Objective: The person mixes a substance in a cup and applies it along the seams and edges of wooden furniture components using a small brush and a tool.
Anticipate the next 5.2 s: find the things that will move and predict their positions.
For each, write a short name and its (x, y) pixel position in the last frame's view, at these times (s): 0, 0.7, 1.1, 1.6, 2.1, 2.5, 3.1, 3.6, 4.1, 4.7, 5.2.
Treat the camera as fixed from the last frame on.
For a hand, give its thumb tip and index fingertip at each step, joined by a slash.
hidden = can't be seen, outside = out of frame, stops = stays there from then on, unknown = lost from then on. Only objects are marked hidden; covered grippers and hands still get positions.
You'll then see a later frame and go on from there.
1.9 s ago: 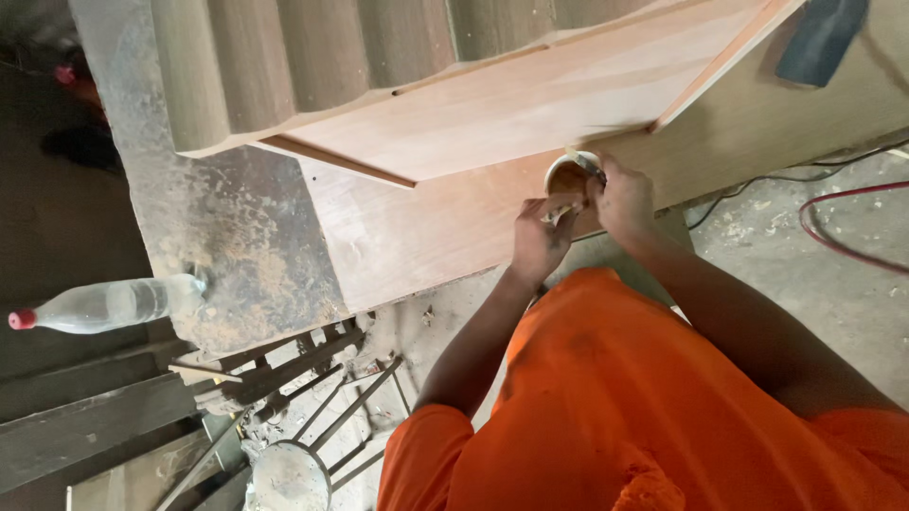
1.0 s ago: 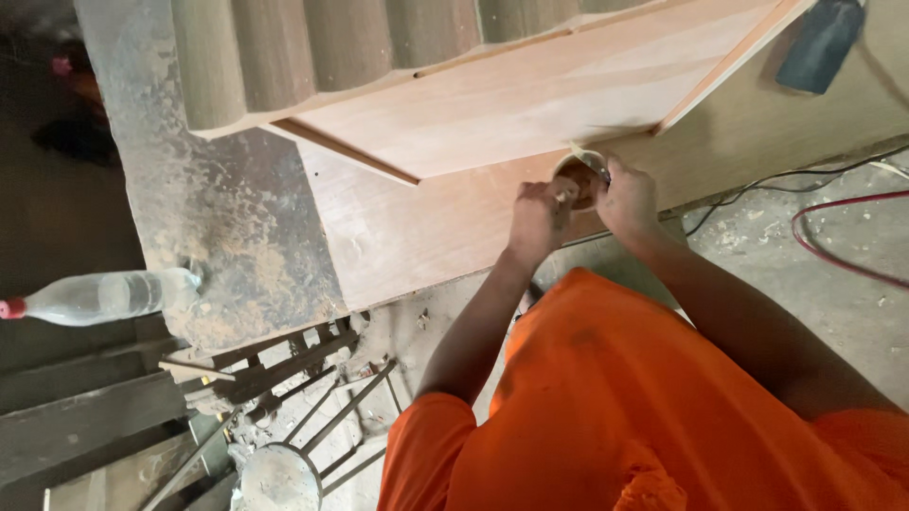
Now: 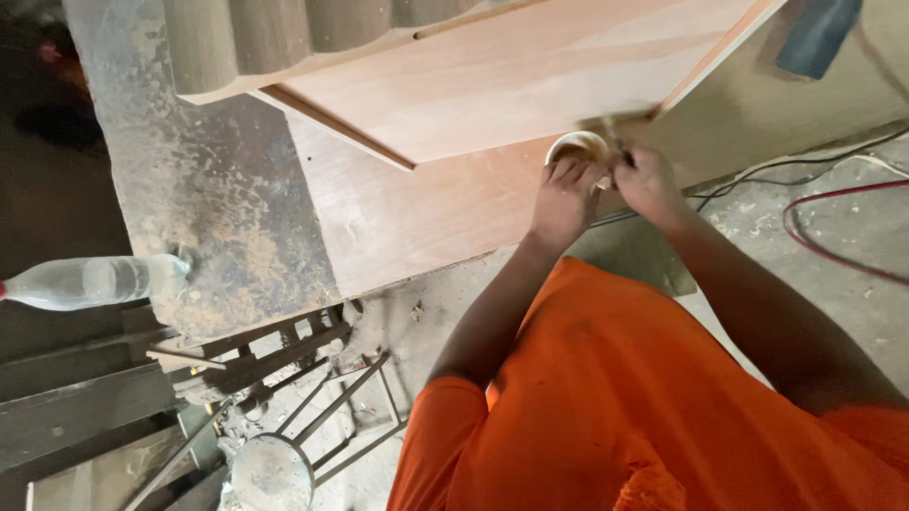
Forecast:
white cup of brown paste: (577, 159) (564, 182) (571, 181) stops
wooden stirring stick: (599, 182) (590, 192) (589, 197) (589, 198) (570, 203) (575, 191) (580, 184) (572, 162) (572, 186) (570, 158) (579, 183)
thin metal blade: (623, 150) (741, 112) stops
left hand: (597, 189)/(602, 172) (586, 207)/(537, 158) (594, 207)/(545, 156) (596, 207)/(548, 156) (588, 215)/(544, 154) (589, 209)/(545, 155) (592, 212)/(547, 156) (589, 214)/(547, 157) (589, 210)/(545, 157) (590, 212)/(551, 157) (591, 215)/(553, 159)
right hand: (615, 161)/(610, 166) (560, 185)/(569, 202) (581, 176)/(603, 209) (601, 186)/(621, 217) (577, 229)/(583, 240) (571, 169)/(602, 206) (584, 158)/(593, 196) (573, 141)/(586, 177) (562, 165)/(573, 196) (566, 135)/(595, 172) (603, 149)/(602, 174)

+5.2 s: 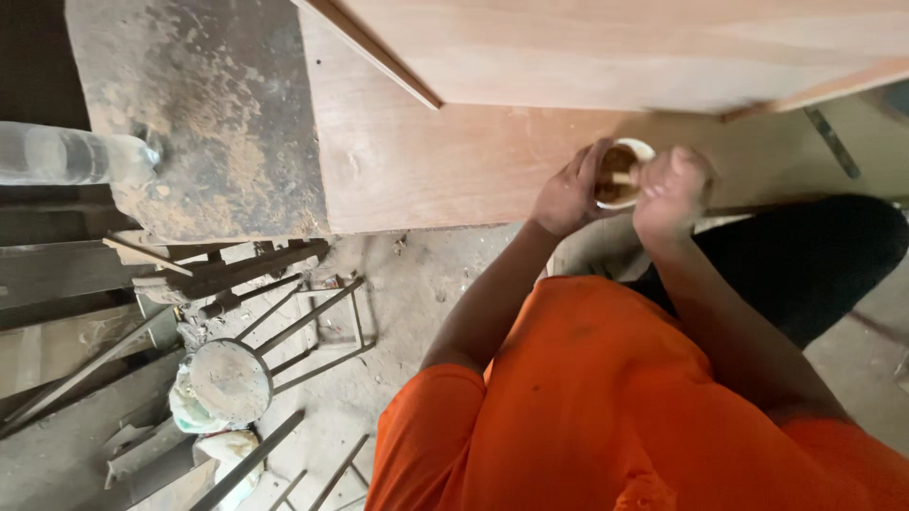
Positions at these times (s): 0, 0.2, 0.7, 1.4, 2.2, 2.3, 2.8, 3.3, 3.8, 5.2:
white cup of brown paste: (621, 173) (621, 168) (619, 174) (624, 171) (625, 167) (626, 170) (622, 167) (622, 172) (611, 167) (595, 202)
wooden stirring stick: (636, 180) (649, 165) (633, 146) (645, 160) (651, 156) (649, 171) (642, 171) (647, 159) (648, 181) (640, 253)
left hand: (629, 211)/(607, 136) (625, 207)/(608, 130) (624, 211)/(612, 134) (628, 210)/(611, 135) (630, 210)/(614, 129) (632, 212)/(616, 131) (635, 204)/(606, 131) (637, 206)/(605, 136) (619, 208)/(596, 152) (574, 161)/(600, 158)
right hand: (678, 149)/(667, 177) (653, 145)/(659, 189) (649, 106)/(642, 151) (686, 120)/(683, 166) (685, 122)/(676, 173) (659, 140)/(657, 181) (648, 140)/(643, 179) (647, 132)/(649, 173) (667, 157)/(679, 191) (594, 239)/(608, 262)

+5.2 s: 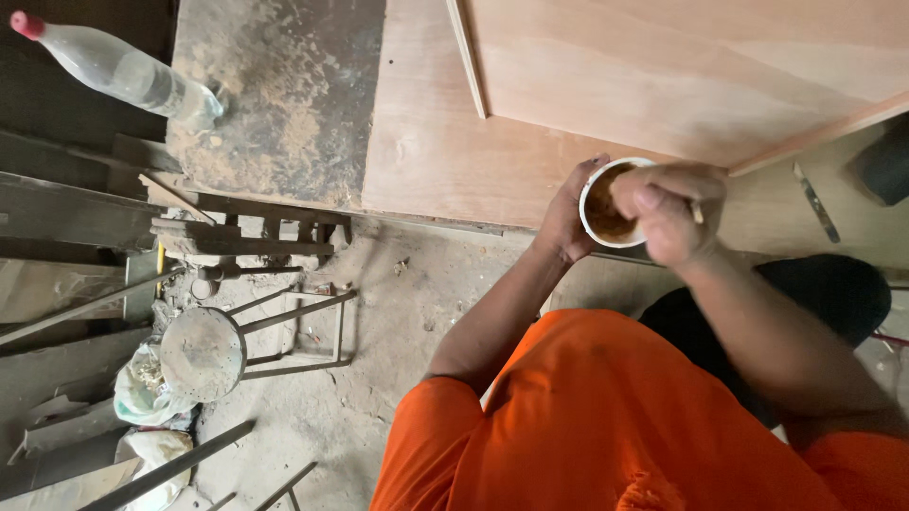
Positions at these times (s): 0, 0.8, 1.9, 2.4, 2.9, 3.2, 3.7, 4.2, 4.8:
white cup of brown paste: (618, 203) (624, 194) (637, 194) (619, 185) (616, 187) (618, 174) (628, 170) (615, 164) (628, 176)
wooden stirring stick: (668, 204) (668, 210) (696, 185) (678, 197) (669, 171) (677, 167) (680, 188) (698, 156) (714, 183)
left hand: (607, 162)/(628, 167) (604, 149)/(627, 166) (622, 141)/(644, 153) (599, 133)/(621, 143) (596, 134)/(622, 141) (597, 119)/(618, 127) (597, 122)/(623, 123) (581, 119)/(605, 121) (590, 126)/(622, 125)
right hand: (632, 185)/(637, 218) (646, 192)/(644, 224) (715, 162)/(678, 191) (655, 195)/(653, 203) (688, 161)/(663, 178) (686, 152)/(665, 169) (635, 163)/(648, 214) (747, 130)/(724, 188) (749, 174)/(733, 211)

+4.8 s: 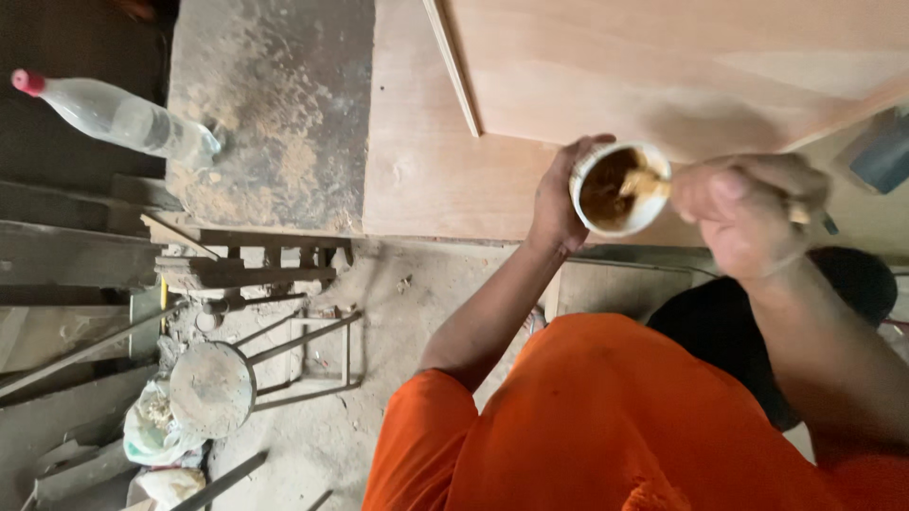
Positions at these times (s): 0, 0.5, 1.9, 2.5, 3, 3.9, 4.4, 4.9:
white cup of brown paste: (619, 189) (626, 194) (662, 189) (666, 195) (655, 186) (654, 179) (643, 192) (627, 189)
wooden stirring stick: (703, 197) (680, 220) (747, 211) (746, 201) (744, 196) (794, 188) (711, 195) (663, 179)
left hand: (578, 144)/(609, 141) (590, 148)/(617, 148) (626, 137)/(660, 133) (630, 144)/(667, 140) (617, 136)/(654, 134) (621, 126)/(656, 127) (621, 150)/(648, 150) (596, 169)/(595, 162)
right hand: (735, 187)/(724, 222) (680, 215)/(666, 219) (771, 191)/(771, 232) (760, 177)/(772, 211) (772, 182)/(765, 217) outside/(863, 248) (700, 165)/(696, 217) (636, 193)/(660, 161)

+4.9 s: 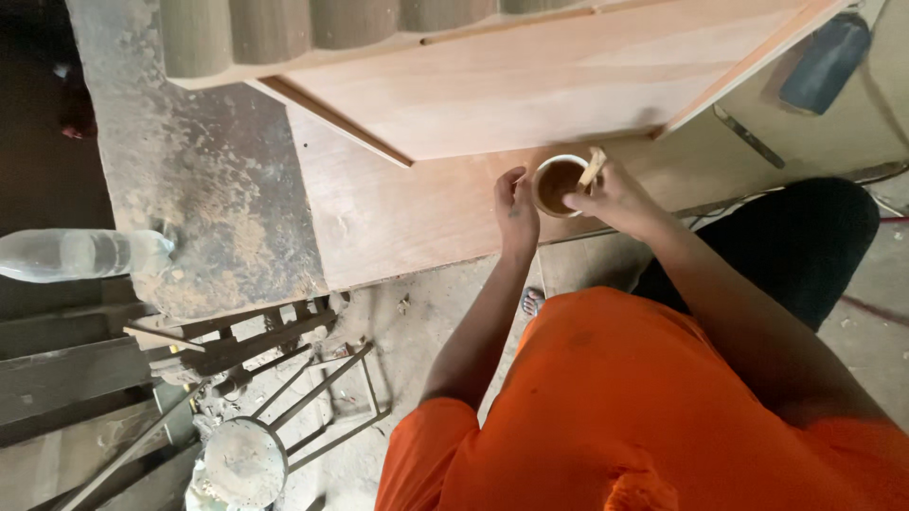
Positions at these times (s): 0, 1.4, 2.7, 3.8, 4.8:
white cup of brown paste: (562, 186) (577, 173) stops
wooden stirring stick: (589, 172) (618, 145) stops
thin metal blade: (750, 138) hidden (738, 100) (727, 111) (729, 116)
dark sandpaper sheet: (824, 64) (755, 116) (709, 115) (703, 124) (702, 130)
left hand: (523, 178)/(522, 170) (669, 222)/(670, 206) (674, 197)/(691, 174) stops
right hand: (564, 196)/(584, 153) (704, 176)/(720, 194) (704, 167)/(702, 143) (698, 175)/(702, 150) (711, 181)/(716, 159)

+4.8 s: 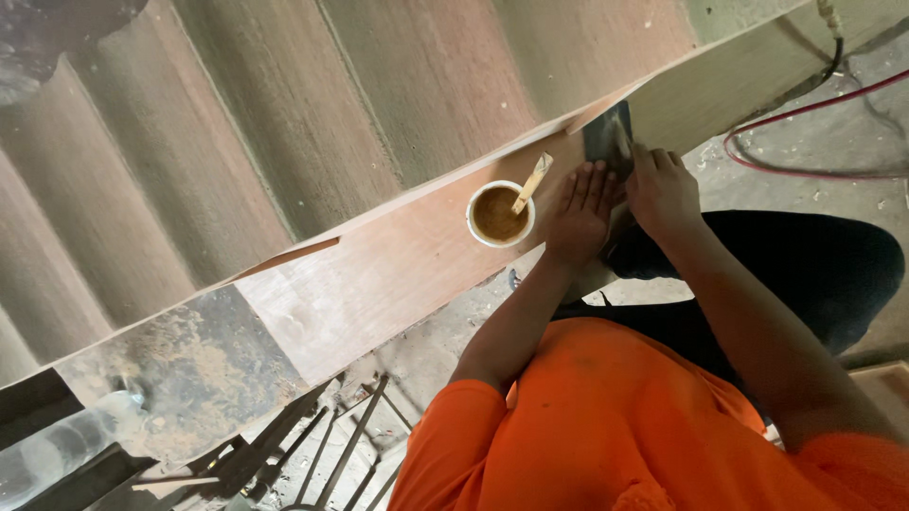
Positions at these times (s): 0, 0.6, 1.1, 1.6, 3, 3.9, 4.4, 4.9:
white cup of brown paste: (500, 214) (500, 214) (500, 214) (500, 214) (500, 214) (486, 204) (484, 236) (484, 236)
wooden stirring stick: (533, 183) (533, 183) (533, 183) (533, 183) (533, 183) (533, 183) (418, 284) (418, 334)
thin metal blade: (623, 142) (618, 139) (613, 124) (620, 146) (673, 90) (552, 228) (537, 239) (503, 260)
dark sandpaper sheet: (606, 138) (605, 146) (603, 137) (601, 140) (603, 148) (600, 160) stops
left hand: (606, 202)/(615, 172) (606, 202)/(614, 173) (608, 201)/(612, 174) (607, 202)/(612, 173) (637, 208)/(644, 178) (510, 197)/(499, 196) (444, 262)/(435, 258) (441, 299)/(427, 311)
right hand: (637, 167)/(635, 143) (629, 165)/(620, 148) (613, 135)/(606, 132) (634, 188)/(621, 166) (678, 103)/(682, 100) (558, 248)/(544, 236) (548, 259)/(533, 228) (520, 279)/(499, 259)

